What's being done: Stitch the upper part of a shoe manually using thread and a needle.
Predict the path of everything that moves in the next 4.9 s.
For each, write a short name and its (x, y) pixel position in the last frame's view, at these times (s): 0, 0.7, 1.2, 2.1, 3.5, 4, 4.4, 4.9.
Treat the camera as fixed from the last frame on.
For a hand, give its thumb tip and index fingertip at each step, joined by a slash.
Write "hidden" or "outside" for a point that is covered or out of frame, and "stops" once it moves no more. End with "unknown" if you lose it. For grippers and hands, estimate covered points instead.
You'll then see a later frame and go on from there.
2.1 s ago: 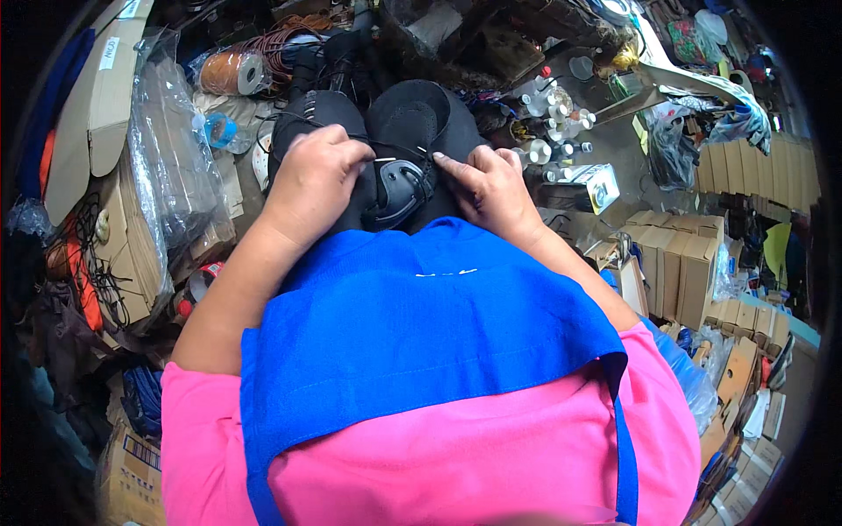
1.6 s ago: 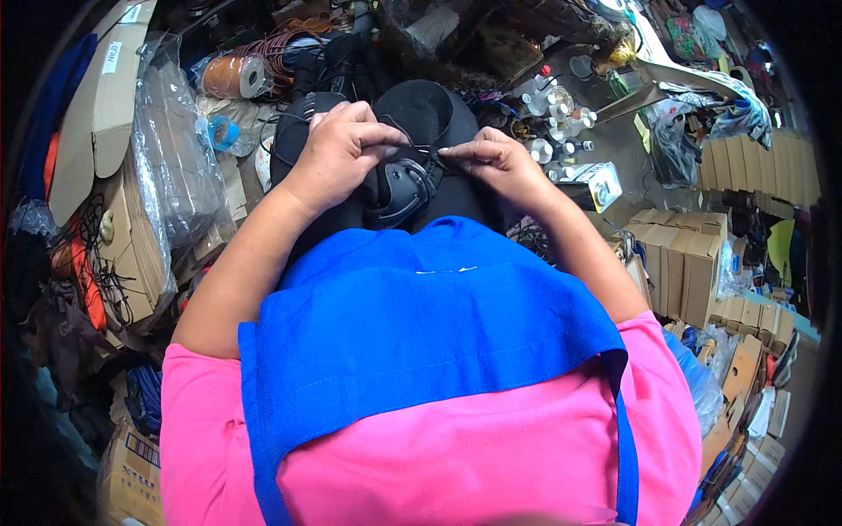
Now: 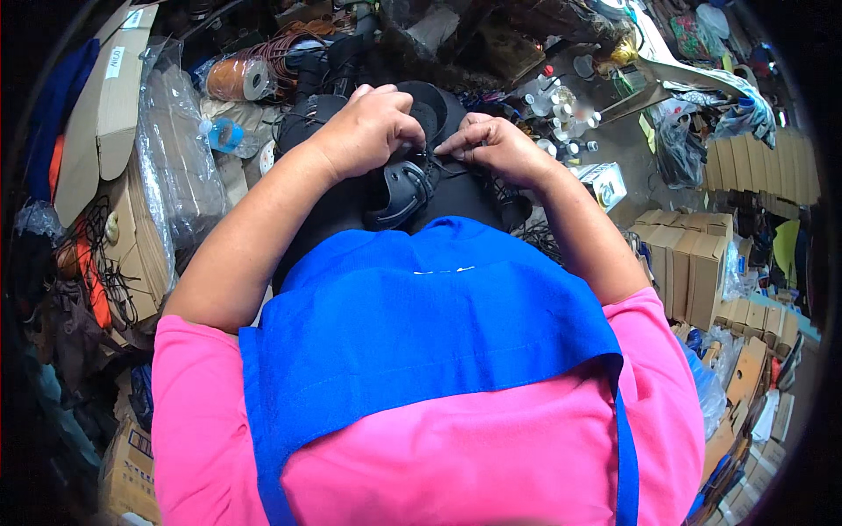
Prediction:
black stitching thread: (429, 153) (421, 149) (421, 150) (419, 148) (424, 151) (422, 147) (390, 151) (420, 163)
stitching awl needle: (435, 151) (434, 150) (436, 152) (460, 148) hidden hidden hidden hidden
left hand: (401, 143)/(414, 145) (394, 146)/(405, 143) (403, 159)/(405, 145) (396, 150)/(396, 141) (381, 155)/(388, 152) (395, 148)/(397, 143) (284, 158)/(289, 155) (335, 146)/(342, 167)
right hand: (456, 159)/(438, 151) (454, 158)/(440, 144) (443, 162)/(437, 148) (471, 181)/(478, 172) (469, 156)/(459, 152) (463, 154)/(453, 152) (519, 154)/(511, 147) (546, 95)/(523, 112)

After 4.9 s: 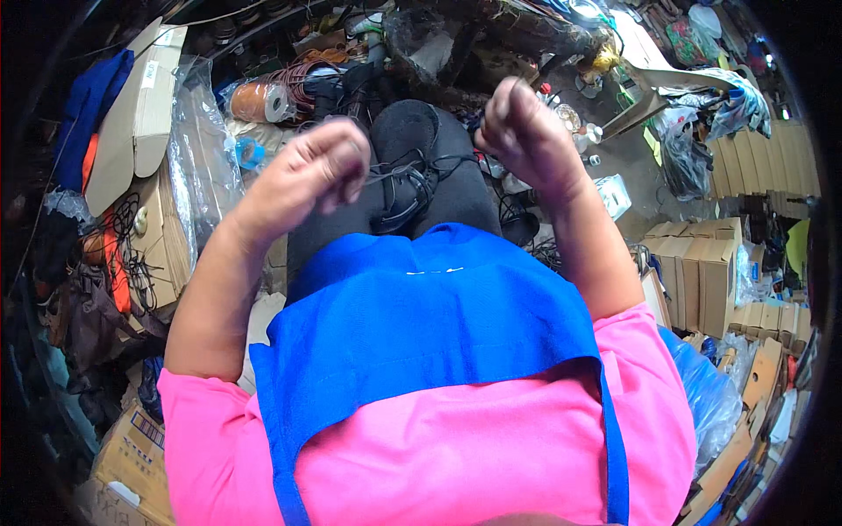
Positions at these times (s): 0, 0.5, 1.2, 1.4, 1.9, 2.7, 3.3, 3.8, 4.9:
black stitching thread: (414, 164) (375, 156) (432, 163) (431, 163) (429, 154) (420, 97) (416, 96) (413, 97) (385, 114)
right hand: (525, 102)/(507, 120) (642, 225)/(645, 218) (469, 181)/(478, 174) (471, 176)/(475, 178) (570, 172)/(566, 164) (456, 156)/(450, 147) (453, 156)/(451, 147) (448, 166)/(445, 157) (432, 165)/(429, 151)

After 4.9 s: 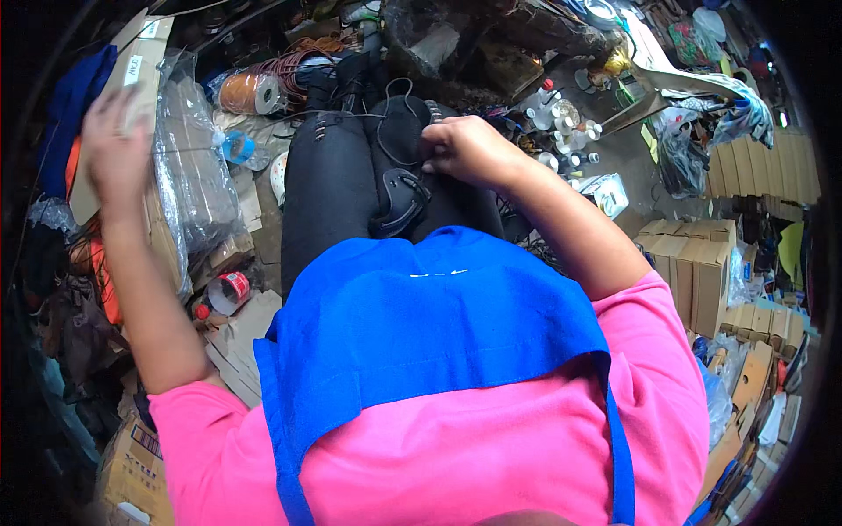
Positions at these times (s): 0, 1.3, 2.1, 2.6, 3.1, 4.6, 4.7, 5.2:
black shoe: (403, 167) (392, 169) (402, 156) (398, 165) (395, 182) (409, 168) stops
black stitching thread: (384, 117) (383, 173) (283, 194) (283, 194) (283, 194) hidden hidden hidden
left hand: (142, 113)/(136, 88) (239, 132)/(245, 166) (407, 220)/(392, 180) (393, 215)/(377, 191) (419, 143)/(416, 115) (417, 150)/(430, 138) stops
right hand: (430, 166)/(427, 152) (521, 120)/(521, 155) (416, 138)/(409, 98) (405, 134)/(418, 133) (427, 170)/(441, 158) (463, 168)/(452, 160) (465, 169)/(454, 161) (458, 170)/(447, 158)

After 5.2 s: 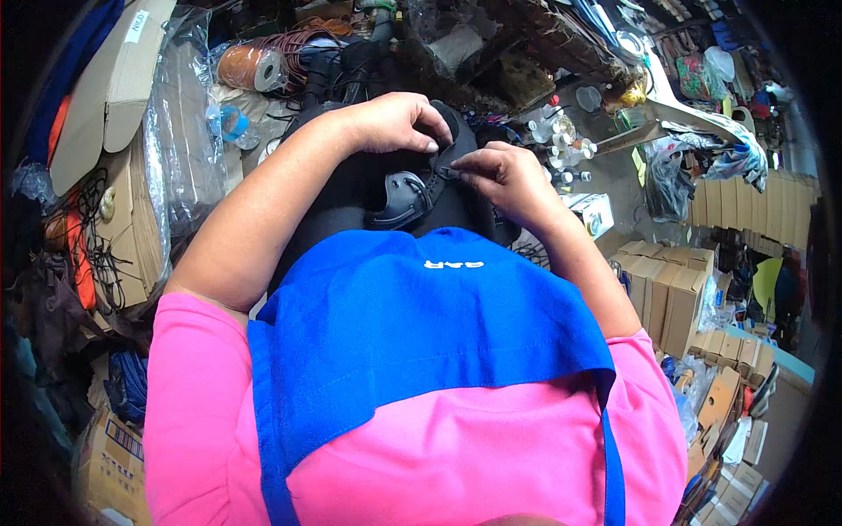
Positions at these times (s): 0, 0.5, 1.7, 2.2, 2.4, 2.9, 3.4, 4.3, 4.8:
black stitching thread: hidden hidden (380, 151) (434, 169) (436, 174) (434, 172) (439, 176) (444, 181) (436, 174)
stitching awl needle: (449, 168) (446, 167) (427, 161) (436, 166) (435, 166) (434, 166) (434, 168) (433, 170) (456, 167)
left hand: (429, 155)/(445, 143) (420, 160)/(445, 142) (302, 141)/(331, 127) (393, 168)/(407, 156) (394, 166)/(411, 158) (398, 167)/(409, 161) (409, 160)/(421, 156) (417, 169)/(413, 158) (398, 161)/(402, 156)
right hand: (469, 178)/(458, 165) (463, 175)/(449, 164) (456, 197)/(437, 172) (465, 186)/(446, 172) (465, 173)/(445, 165) (462, 172)/(445, 165) (456, 173)/(438, 163) (441, 170)/(441, 165) (464, 191)/(468, 175)

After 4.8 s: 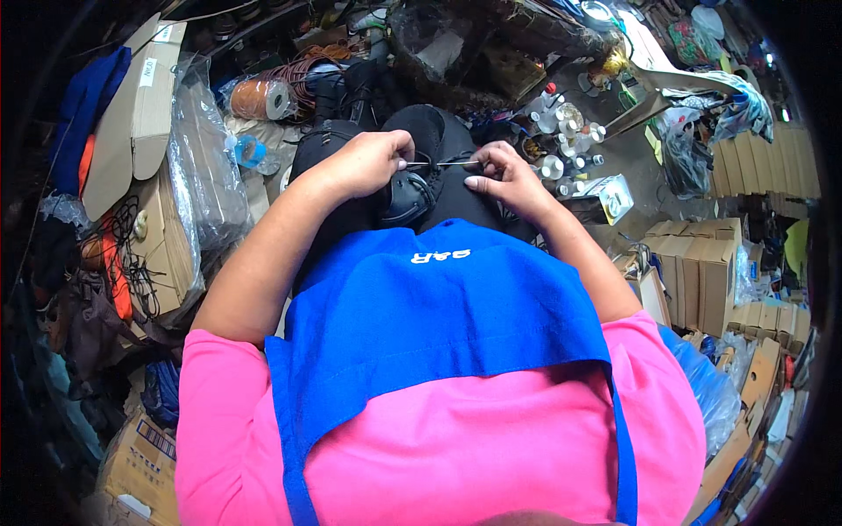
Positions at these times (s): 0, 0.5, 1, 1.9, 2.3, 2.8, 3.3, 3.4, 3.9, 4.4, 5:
black stitching thread: (420, 163) (431, 166) (440, 167) (442, 164) (428, 162) (414, 161) (426, 164) (417, 165) (446, 158) (403, 161) (396, 162)
left hand: (400, 165)/(404, 159) (411, 167)/(414, 163) (414, 167)/(415, 163) (406, 166)/(412, 159) (391, 168)/(393, 163) (376, 177)/(379, 168) (391, 167)/(401, 160) (359, 167)/(367, 163) (363, 108)/(377, 129) unknown
right hand: (467, 185)/(470, 169) (485, 184)/(487, 179) (499, 199)/(496, 173) (475, 163)/(475, 153) (464, 166)/(460, 165) (466, 167)/(458, 165) (461, 168)/(457, 166) (479, 165)/(471, 163) (504, 82)/(483, 104) (656, 214)/(658, 207) (493, 171)/(502, 164)

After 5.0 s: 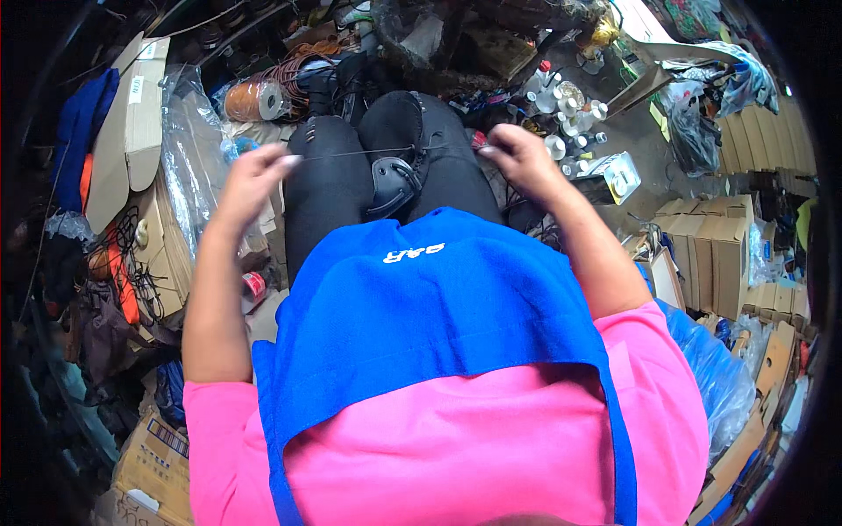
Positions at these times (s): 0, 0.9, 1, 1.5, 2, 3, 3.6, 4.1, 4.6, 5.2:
black shoe: (393, 155) (399, 154) (399, 154) (398, 153) (393, 161) (394, 152) (394, 152) (405, 141) (400, 122) (405, 145)
black stitching thread: (384, 150) (431, 156) (431, 156) (420, 149) (407, 141) (382, 141) (415, 145) (403, 161) stops
left hand: (288, 163)/(285, 170) (411, 146)/(410, 131) (412, 146)/(411, 133) (403, 152)/(419, 140) (395, 150)/(411, 132) (274, 125)/(269, 156) (262, 121)/(270, 147) (407, 211)/(397, 169) (345, 145)/(362, 127) (380, 195)/(376, 172)
right hand: (486, 152)/(496, 144) (446, 141)/(442, 133) (446, 142)/(440, 134) (445, 157)/(431, 145) (429, 150)/(425, 146) (509, 87)/(504, 104) (541, 120)/(536, 139) (426, 122)/(414, 83) (424, 129)/(437, 124) (421, 131)/(434, 126)

